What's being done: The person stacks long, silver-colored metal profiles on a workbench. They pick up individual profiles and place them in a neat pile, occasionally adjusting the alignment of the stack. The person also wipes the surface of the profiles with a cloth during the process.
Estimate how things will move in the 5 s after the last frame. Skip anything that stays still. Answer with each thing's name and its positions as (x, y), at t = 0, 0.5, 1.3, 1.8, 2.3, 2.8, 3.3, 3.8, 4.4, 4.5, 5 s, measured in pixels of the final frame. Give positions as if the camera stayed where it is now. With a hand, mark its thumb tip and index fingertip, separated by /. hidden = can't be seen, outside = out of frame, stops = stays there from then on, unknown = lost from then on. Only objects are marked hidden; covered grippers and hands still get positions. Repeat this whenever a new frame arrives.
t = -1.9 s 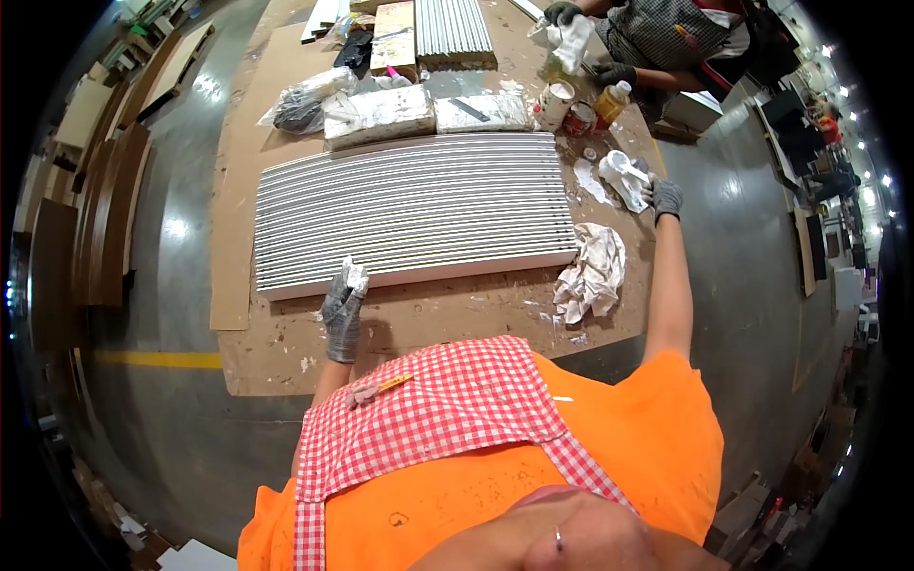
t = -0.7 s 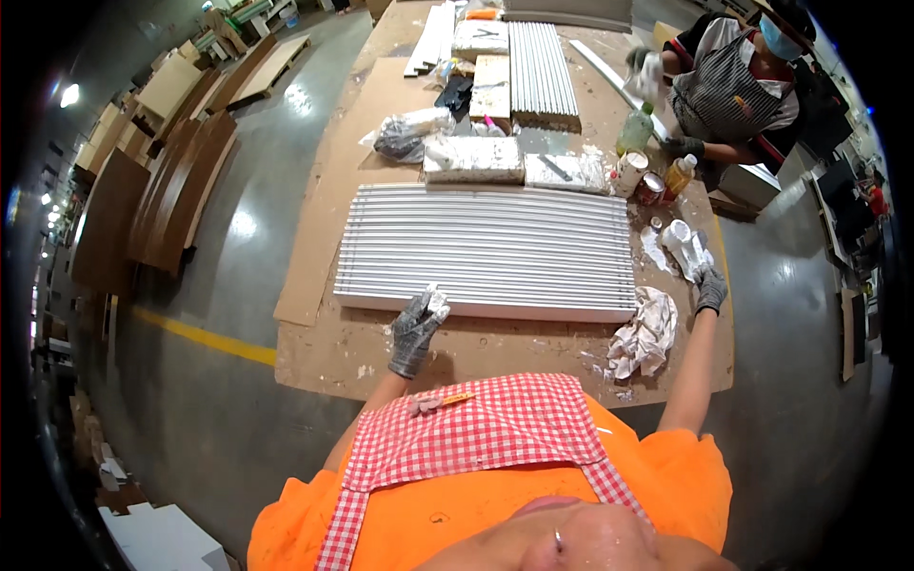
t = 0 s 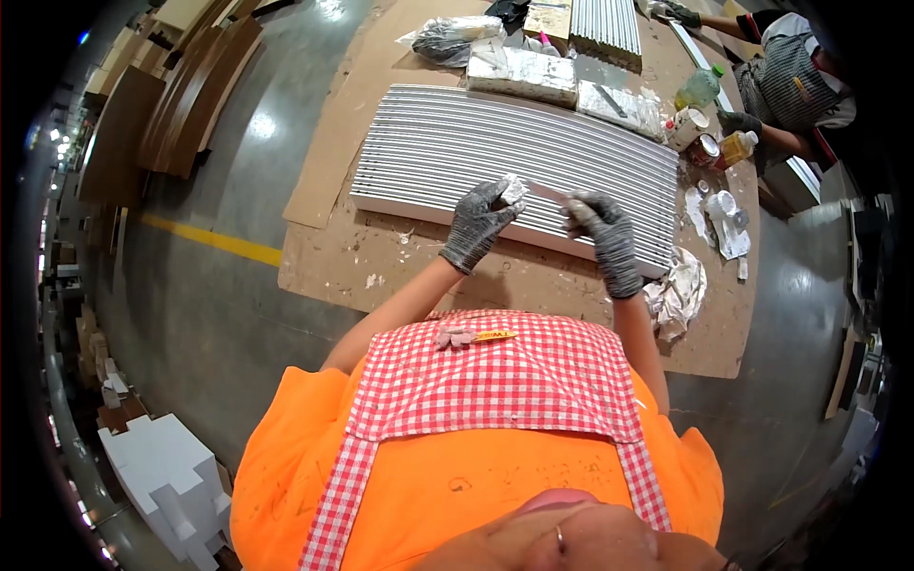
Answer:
small metal scraper blade: (548, 193) (522, 212) (533, 222) (544, 215) (536, 219) (539, 217) (536, 222) (519, 230) (578, 209) (648, 214) (602, 219)
small white wad: (511, 190) (501, 188) (509, 211) (511, 215) (510, 215) (508, 217) (507, 224) (498, 218) (485, 222) (470, 219) (455, 212)
left hand: (522, 206)/(513, 185) (511, 206)/(502, 182) (514, 229)/(511, 203) (517, 232)/(511, 208) (514, 235)/(508, 211) (517, 231)/(509, 212) (515, 239)/(505, 223) (505, 233)/(498, 217) (491, 236)/(485, 217) (478, 231)/(472, 213) (464, 223)/(457, 204)
right hand: (578, 203)/(574, 197) (534, 236)/(535, 229) (555, 221)/(550, 218) (568, 216)/(564, 213) (555, 220)/(552, 218) (560, 220)/(556, 215) (553, 228)/(552, 225) (525, 250)/(529, 241) (593, 218)/(592, 212) (660, 208)/(660, 208) (716, 201)/(721, 208)

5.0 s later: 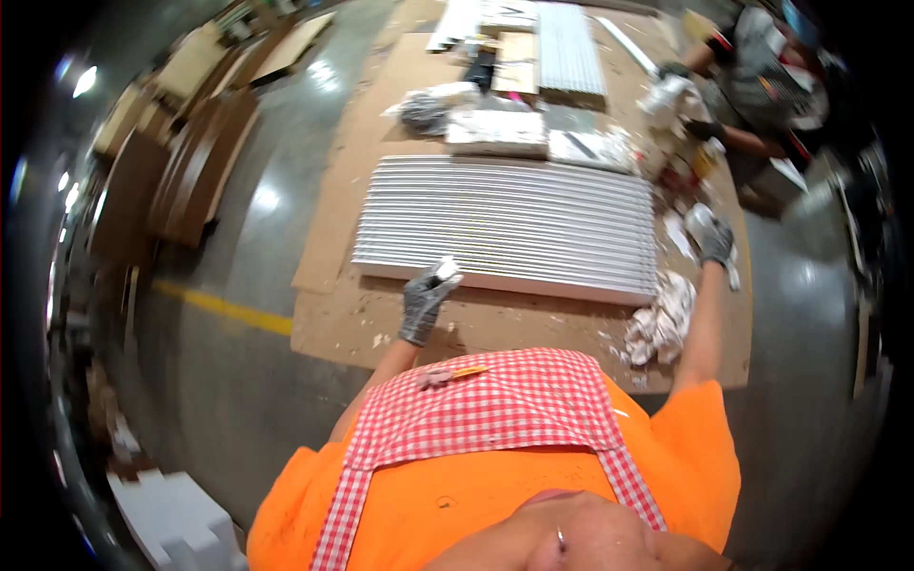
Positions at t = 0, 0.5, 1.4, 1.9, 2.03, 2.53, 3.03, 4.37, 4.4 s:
small metal scraper blade: (585, 258) (541, 271) hidden hidden hidden (563, 274) (608, 239) (573, 210) (562, 195)
small white wad: (447, 270) (455, 276) (467, 310) (467, 314) (470, 309) (394, 200) hidden hidden hidden
left hand: (456, 279)/(449, 262) (460, 286)/(464, 270) (464, 323)/(472, 302) (474, 343)/(478, 319) (469, 332)/(469, 308) (407, 221)/(399, 202) (421, 217)/(408, 193) stops
right hand: (701, 217)/(708, 222) (549, 265)/(544, 255) (483, 318)/(473, 321) (483, 321)/(473, 323) (478, 313)/(470, 318) (571, 283)/(559, 281) (615, 239)/(605, 245) (580, 212)/(579, 207) (565, 199)/(566, 192)

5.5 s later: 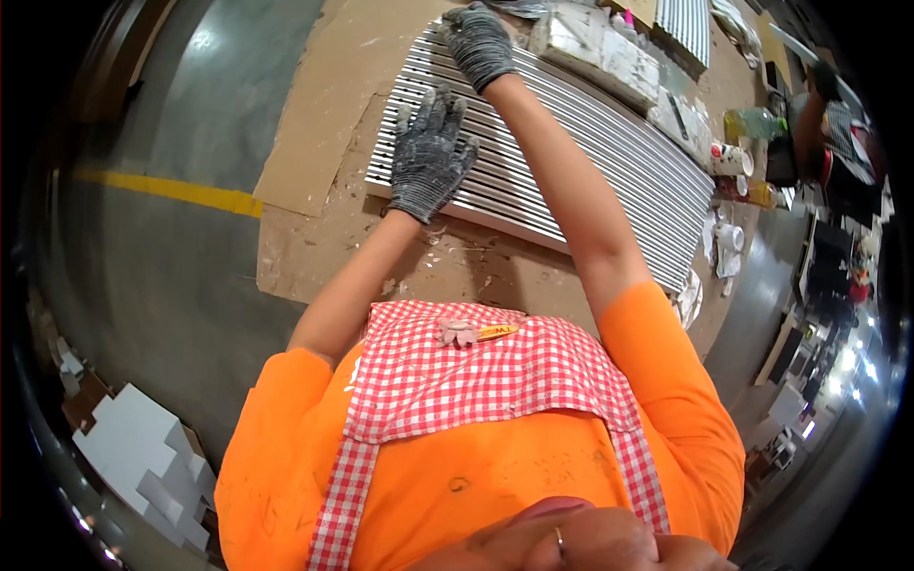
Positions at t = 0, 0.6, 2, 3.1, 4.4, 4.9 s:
small metal scraper blade: (444, 24) (547, 64) (707, 192) (451, 46) (426, 74) (646, 170)
small white wad: hidden hidden hidden (459, 151) (451, 172) (448, 167)
right hand: (440, 30)/(451, 25) (541, 67)/(551, 66) (706, 185)/(711, 189) (450, 47)/(459, 42) (423, 74)/(433, 71) (646, 167)/(649, 175)

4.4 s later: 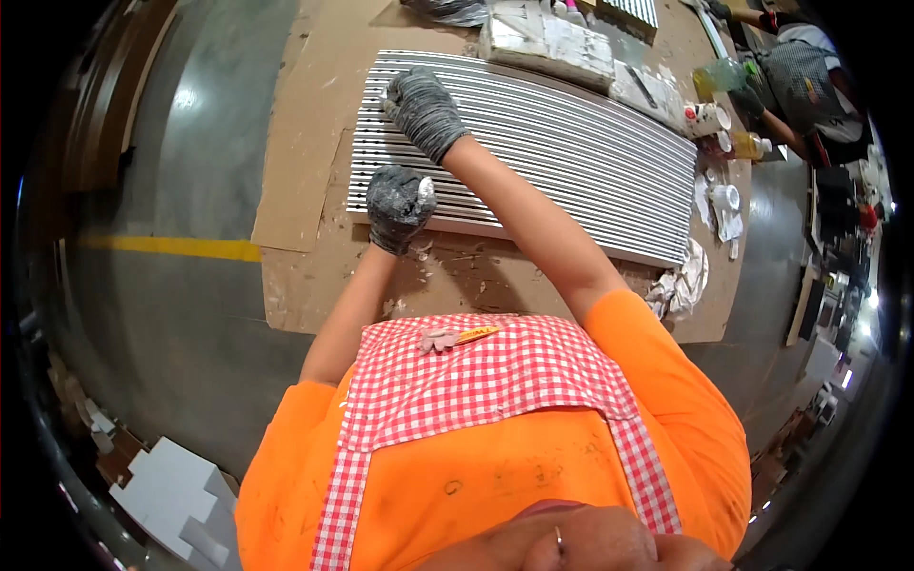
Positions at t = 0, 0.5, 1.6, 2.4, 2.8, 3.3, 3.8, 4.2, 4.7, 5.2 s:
small metal scraper blade: (387, 101) (622, 149) (688, 192) (506, 132) (394, 115) (364, 129) (375, 139) (375, 149) (396, 186) (457, 196)
small white wad: (426, 188) (422, 185) (299, 178) (344, 163) (348, 164) (333, 164) (329, 169) (331, 170) (336, 166) (341, 162)
left hand: (430, 182)/(423, 186) (431, 186)/(422, 179) (307, 193)/(306, 173) (354, 182)/(350, 158) (357, 182)/(353, 160) (334, 184)/(329, 158) (333, 187)/(318, 162) (340, 186)/(320, 163) (347, 185)/(336, 158) (353, 175)/(348, 156)
right hand: (383, 102)/(394, 97) (620, 146)/(626, 154) (688, 193)/(694, 202) (504, 128)/(516, 129) (395, 113)/(396, 113) (358, 133)/(362, 126) (375, 144)/(371, 133) (375, 155)/(370, 143) (396, 194)/(395, 184) (456, 203)/(458, 201)

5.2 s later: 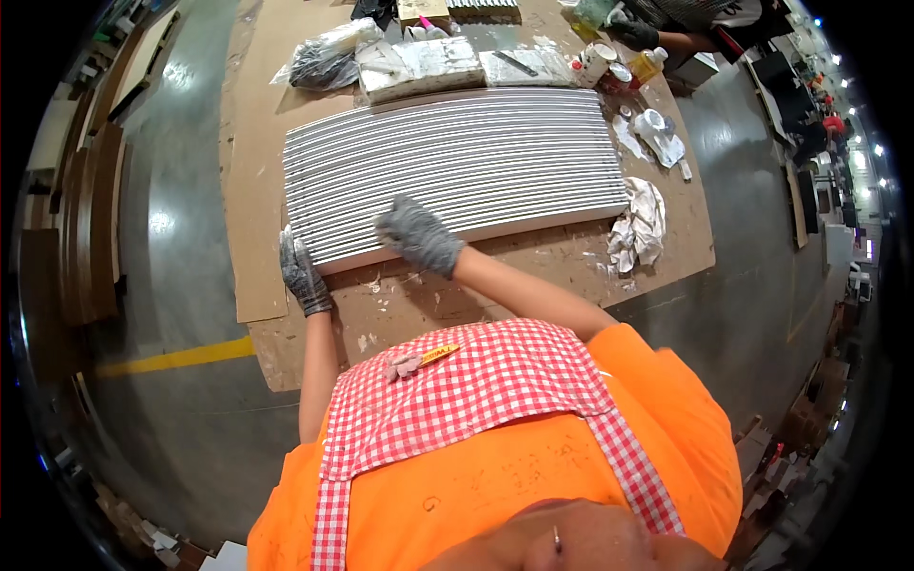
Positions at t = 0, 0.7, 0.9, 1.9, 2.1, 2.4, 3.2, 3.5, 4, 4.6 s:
small metal scraper blade: (383, 228) (610, 183) (626, 185) (622, 191) (604, 196) (524, 205) (307, 237) (306, 244) (305, 254) (296, 251)
small white wad: (287, 236) (280, 240) (278, 235) (274, 249) (279, 259) stops
left hand: (299, 243)/(292, 229) (287, 246)/(279, 234) (287, 244)/(278, 229) (291, 250)/(274, 239) (314, 267)/(283, 252) (320, 266)/(285, 252) (325, 268)/(291, 254) (314, 271)/(290, 259) (316, 268)/(292, 255) (314, 267)/(297, 253)
right hand: (384, 234)/(386, 232) (610, 186)/(614, 182) (626, 187)/(630, 183) (622, 195)/(625, 186) (605, 199)/(602, 192) (520, 205)/(523, 198) (324, 275)/(322, 253) (304, 265)/(292, 252) (317, 275)/(308, 266) (311, 270)/(301, 260)

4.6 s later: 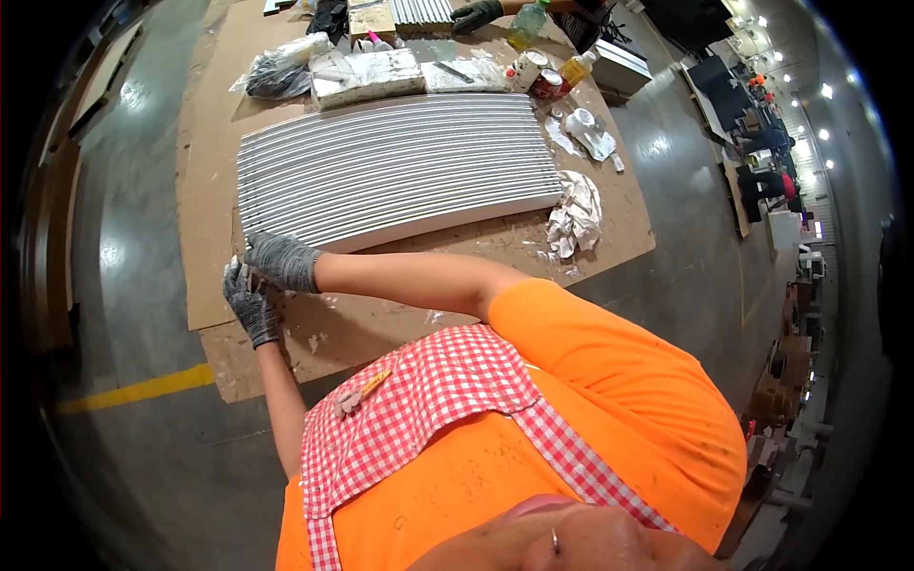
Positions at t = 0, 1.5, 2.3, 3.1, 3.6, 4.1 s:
small metal scraper blade: (246, 250) (566, 188) (560, 186) (364, 227) (251, 252) (272, 251)
small white wad: (233, 266) (241, 266) (241, 268) (253, 260) (236, 265) (230, 265)
right hand: (260, 268)/(251, 259) (568, 192)/(570, 184) (559, 184)/(562, 175) (365, 225)/(363, 217) (263, 264)/(253, 250) (284, 260)/(276, 257)

